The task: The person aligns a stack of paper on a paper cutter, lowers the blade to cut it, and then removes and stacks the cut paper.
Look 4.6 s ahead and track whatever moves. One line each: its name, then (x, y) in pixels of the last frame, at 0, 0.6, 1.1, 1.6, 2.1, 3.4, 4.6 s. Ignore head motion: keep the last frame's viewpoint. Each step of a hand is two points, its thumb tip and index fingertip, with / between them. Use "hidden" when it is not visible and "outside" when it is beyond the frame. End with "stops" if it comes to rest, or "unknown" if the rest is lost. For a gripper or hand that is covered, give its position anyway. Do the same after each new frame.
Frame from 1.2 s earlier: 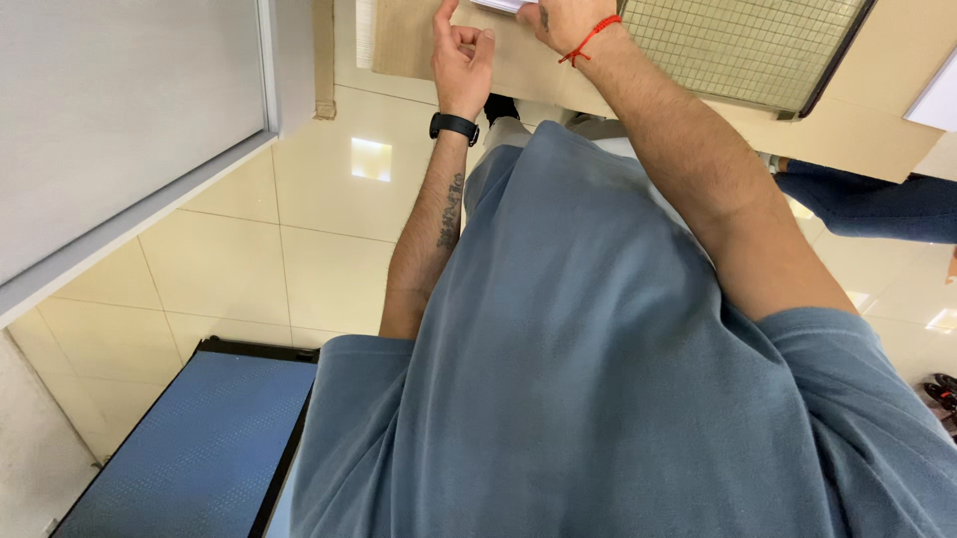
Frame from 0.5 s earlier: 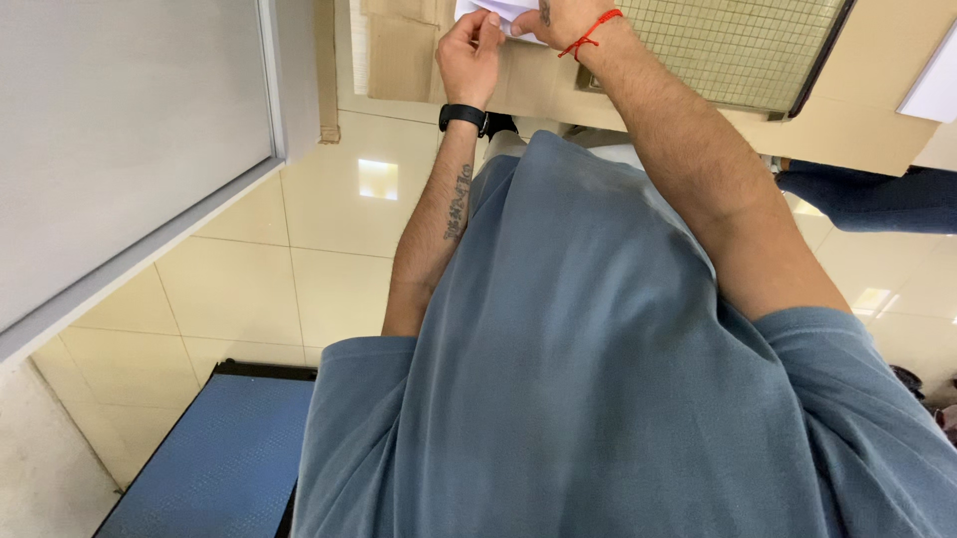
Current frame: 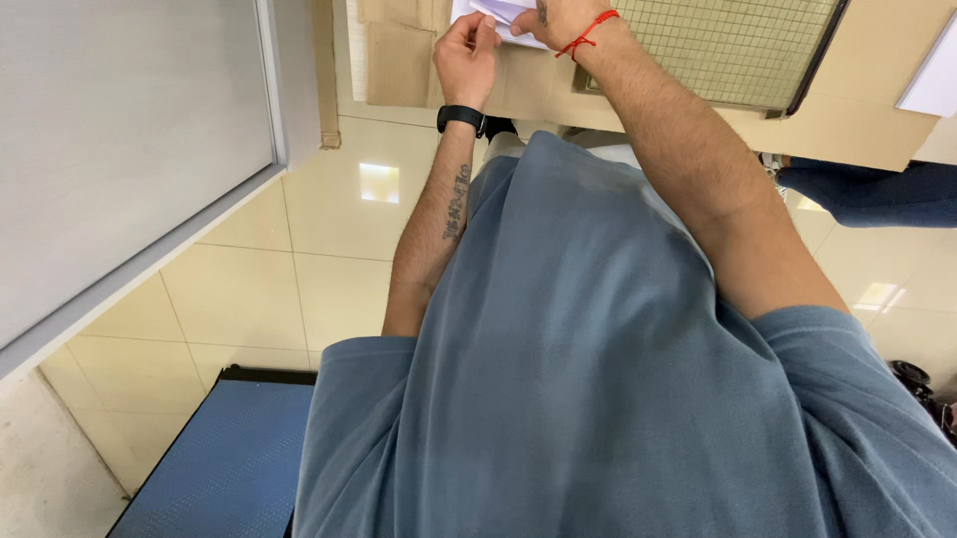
thin batch of white paper sheets: (501, 12) (502, 11) (503, 9) (502, 6) outside (671, 37) (724, 17)
left hand: (489, 16)/(494, 21) (495, 14)/(501, 20) (495, 15)/(502, 30) (485, 27)/(471, 33) (503, 11)/(482, 11) (597, 27)/(606, 16) (646, 22)/(629, 22)
right hand: (508, 29)/(548, 34) (508, 30)/(551, 32) (511, 28)/(551, 29) (513, 24)/(550, 21) (510, 30)/outside (722, 52)/(721, 46) (748, 63)/(748, 56)

